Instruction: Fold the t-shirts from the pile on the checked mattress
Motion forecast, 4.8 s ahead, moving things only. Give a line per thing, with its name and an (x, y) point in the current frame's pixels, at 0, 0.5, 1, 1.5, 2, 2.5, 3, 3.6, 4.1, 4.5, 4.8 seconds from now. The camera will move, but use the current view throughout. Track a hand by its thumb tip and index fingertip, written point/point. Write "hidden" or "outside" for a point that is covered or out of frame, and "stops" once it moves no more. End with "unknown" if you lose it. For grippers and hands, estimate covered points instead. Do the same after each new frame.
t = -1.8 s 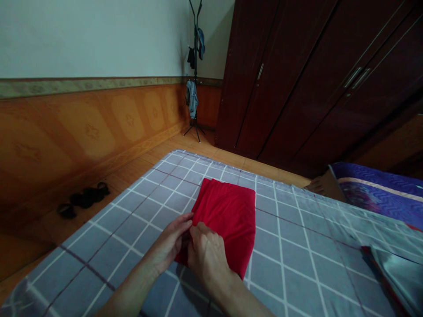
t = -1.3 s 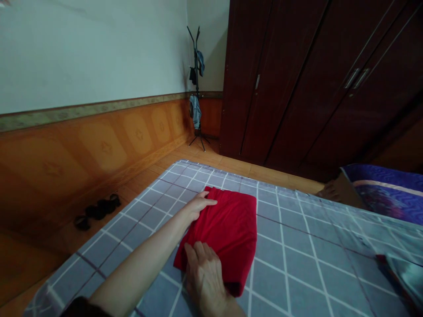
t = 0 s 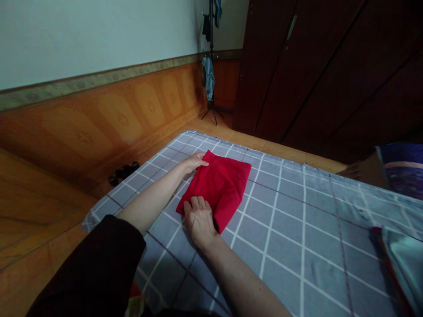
left hand: (209, 166)/(212, 159) (209, 167)/(213, 161) (195, 190)/(203, 178) (181, 208)/(188, 208) (179, 211)/(186, 210) (180, 210)/(184, 211) (190, 198)/(191, 201) (212, 162)/(210, 159) (209, 160)/(211, 157) (193, 218)/(193, 214) (191, 213)/(190, 215)
right hand: (188, 209)/(187, 210) (186, 208)/(184, 209) (208, 218)/(203, 214) (230, 225)/(221, 221) (223, 232)/(219, 226) (231, 223)/(227, 230) (224, 228)/(220, 235) (193, 216)/(190, 216) (195, 222)/(193, 223) (226, 228)/(223, 232) (228, 225)/(225, 232)

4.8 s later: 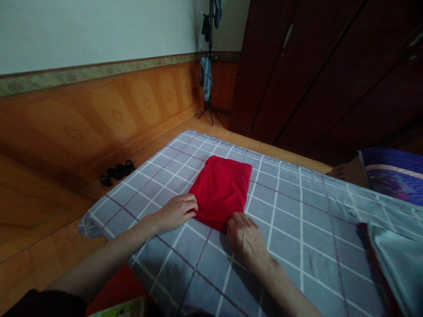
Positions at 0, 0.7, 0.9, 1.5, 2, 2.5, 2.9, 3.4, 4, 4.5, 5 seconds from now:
red t-shirt: (221, 191) (221, 192) (222, 193) (222, 193) (235, 231) (239, 233) (235, 232) (238, 230) (241, 230) (236, 227) (236, 231)
left hand: (197, 213)/(196, 216) (196, 210)/(193, 212) (196, 212)/(192, 214) (190, 214)/(194, 217) (219, 288)/(223, 290) unknown
right hand: (233, 224)/(230, 231) (243, 229)/(239, 235) (250, 230)/(246, 235) (246, 233)/(243, 237) (296, 287)/(294, 294) (305, 283)/(298, 277) (268, 266)/(267, 276) (269, 269)/(269, 279) (265, 268)/(267, 279) (253, 273)/(259, 238) (258, 272)/(260, 240)

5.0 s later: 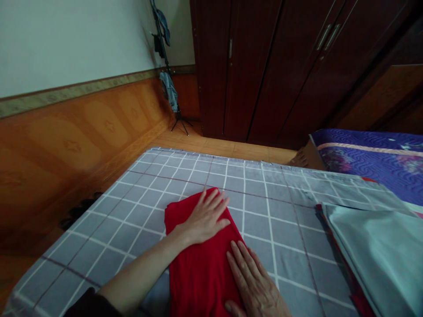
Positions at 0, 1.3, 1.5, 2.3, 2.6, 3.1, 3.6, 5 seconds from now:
red t-shirt: (204, 253) (202, 258) (202, 259) (202, 251) (201, 250) (203, 248) (202, 255) (201, 262)
left hand: (225, 219)/(225, 197) (204, 264)/(204, 227) (207, 283)/(206, 238) (196, 316)/(205, 272) outside outside/(219, 279) outside outside
right hand: (233, 293)/(228, 256) (230, 293)/(225, 257) (230, 294)/(225, 257) (239, 283)/(227, 253) (241, 288)/(225, 258) (225, 292)/(211, 261) (245, 288)/(236, 258) (256, 298)/(240, 253)

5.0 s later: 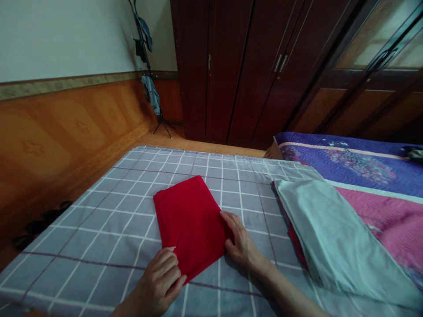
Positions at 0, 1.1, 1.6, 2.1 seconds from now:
left hand: (181, 271)/(178, 286) (181, 270)/(180, 284) (180, 270)/(180, 285) (204, 267)/(214, 235)
right hand: (231, 243)/(219, 214) (238, 240)/(238, 243) (246, 239)/(240, 243) (229, 241)/(220, 220)

